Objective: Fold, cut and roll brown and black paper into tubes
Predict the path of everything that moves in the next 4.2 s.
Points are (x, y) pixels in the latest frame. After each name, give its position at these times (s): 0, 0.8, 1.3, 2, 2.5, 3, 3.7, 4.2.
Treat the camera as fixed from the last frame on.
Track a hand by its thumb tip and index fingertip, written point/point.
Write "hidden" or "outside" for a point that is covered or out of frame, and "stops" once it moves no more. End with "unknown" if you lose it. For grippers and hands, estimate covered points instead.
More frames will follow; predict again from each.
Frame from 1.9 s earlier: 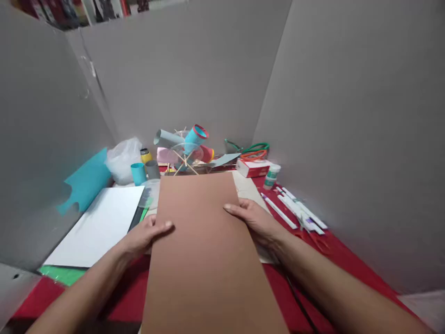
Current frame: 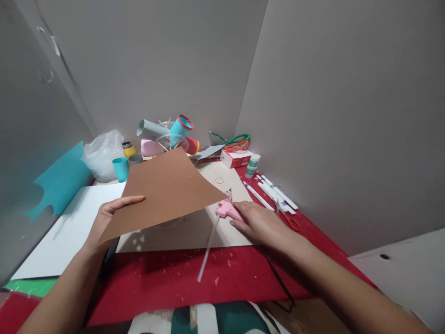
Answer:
pink hot glue gun: (228, 210) (269, 192) (261, 188) (255, 187) (258, 193) (261, 193) (243, 194) (254, 190)
left hand: (138, 215)/(140, 199) (142, 217)/(144, 202) (146, 221)/(148, 206) (150, 225)/(153, 207) (151, 226)/(155, 208) (151, 222)/(154, 208) (152, 221)/(156, 210) (152, 221)/(157, 211)
right hand: (232, 219)/(231, 213) (261, 200)/(257, 199) (255, 181)/(246, 189) (255, 187)/(248, 185) (255, 205)/(256, 194) (258, 208)/(257, 190) (246, 211)/(244, 198) (252, 206)/(253, 192)

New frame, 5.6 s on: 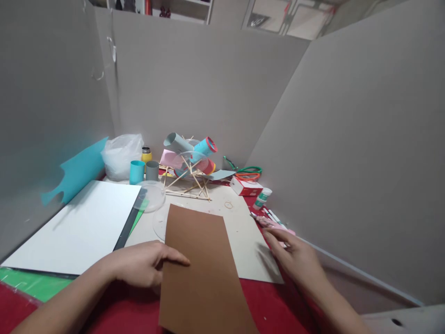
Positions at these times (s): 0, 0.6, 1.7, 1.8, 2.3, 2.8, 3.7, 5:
brown paper sheet: (202, 264) (199, 247) stops
pink hot glue gun: (278, 230) (286, 237) stops
left hand: (177, 291)/(201, 275) (161, 257)/(176, 243) (169, 255)/(177, 244) (169, 255)/(177, 245) (171, 254)/(177, 247) (172, 175)/(174, 172) (175, 148)/(175, 140) (156, 267)/(171, 259)
right hand: (266, 235)/(262, 233) (215, 166)/(214, 167) (217, 146)/(214, 145) (217, 144)/(214, 143) (208, 139)/(207, 136) (203, 137)/(201, 137) (200, 132)/(198, 134) (249, 227)/(237, 217)

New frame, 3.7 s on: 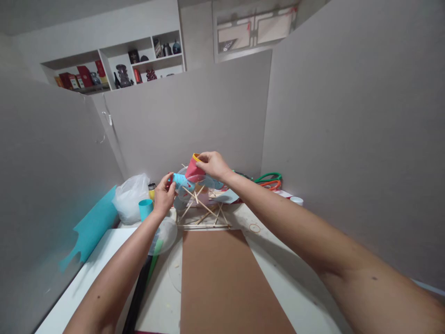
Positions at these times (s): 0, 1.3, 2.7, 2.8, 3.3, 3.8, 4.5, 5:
brown paper sheet: (224, 280) (224, 280) (229, 293) (228, 291) (227, 274) (223, 275) (226, 281) (220, 274)
left hand: (175, 182)/(174, 174) outside/(192, 326) (168, 328)/(194, 319) (173, 331)/(194, 320) (195, 309)/(182, 333) (198, 296)/(181, 312) (194, 296)/(183, 303) (182, 288)/(186, 304)
right hand: (193, 162)/(192, 164) (278, 268)/(259, 253) outside outside (281, 307)/(273, 312) (266, 289)/(287, 309) (266, 293)/(282, 307) (252, 274)/(256, 278)

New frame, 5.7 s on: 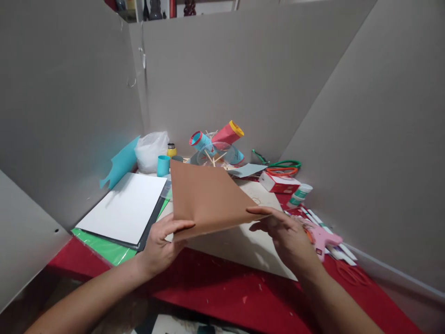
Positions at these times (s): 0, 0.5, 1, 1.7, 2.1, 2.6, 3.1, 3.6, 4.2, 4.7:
brown paper sheet: (209, 199) (225, 199) (230, 188) (237, 173) (214, 184) (207, 225) (210, 244) (211, 246) (213, 244) (211, 248)
clear flat plastic lid: hidden hidden (209, 223) (179, 198) (171, 194) (162, 189) (153, 184) stops
left hand: (189, 234)/(195, 226) (172, 195)/(177, 189) (211, 239)/(204, 217) (189, 213)/(189, 211) (164, 180)/(175, 182) (181, 187)/(184, 184) (190, 209)/(193, 206) stops
right hand: (263, 215)/(249, 212) (306, 220)/(275, 212) unknown

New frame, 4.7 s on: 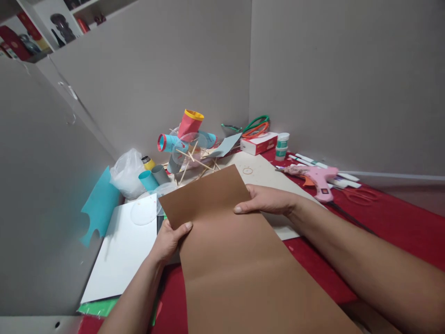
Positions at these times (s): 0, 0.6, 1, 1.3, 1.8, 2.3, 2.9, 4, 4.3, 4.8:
brown paper sheet: (229, 255) (240, 268) (231, 258) (233, 253) (226, 255) (226, 255) (222, 251) (224, 264) (227, 221) (219, 203)
left hand: (192, 224)/(192, 215) (192, 226)/(193, 220) (190, 227)/(188, 228) (181, 219)/(183, 208) (179, 222)/(187, 220) (181, 222)/(186, 220) (182, 221)/(187, 217) (193, 229)/(184, 244) (174, 212)/(185, 217) (179, 216)/(184, 217)
right hand: (237, 212)/(220, 203) (234, 210)/(226, 210) (233, 211)/(233, 213) (233, 203)/(236, 204) (231, 217)/(234, 219) (229, 207)/(220, 190) (229, 204)/(223, 201) (219, 202)/(220, 210) (231, 197)/(230, 202) (217, 273)/(201, 258)

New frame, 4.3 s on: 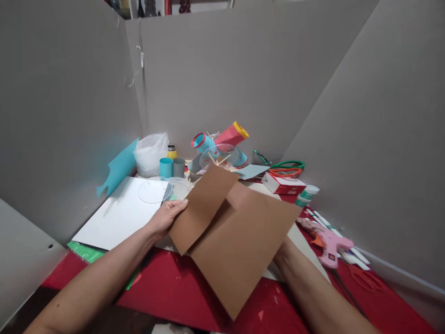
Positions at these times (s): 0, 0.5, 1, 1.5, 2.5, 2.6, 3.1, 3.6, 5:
brown paper sheet: (233, 232) (234, 213) (224, 189) (208, 196) (210, 189) (210, 186) (209, 190) (211, 189) (214, 237)
left hand: (189, 201)/(193, 210) (192, 207)/(193, 210) (218, 229)/(212, 227) (173, 220)/(172, 214) (186, 216)/(183, 228) (186, 216)/(182, 223) (186, 218)/(176, 214) (181, 211)/(164, 184) (179, 221)/(182, 213)
right hand: (247, 213)/(240, 218) (205, 269)/(194, 251) (234, 229)/(225, 225) (236, 229)/(227, 220) (238, 215)/(234, 222) (237, 215)/(236, 226) (241, 215)/(249, 192) (237, 221)/(229, 215) (240, 234)/(229, 224)

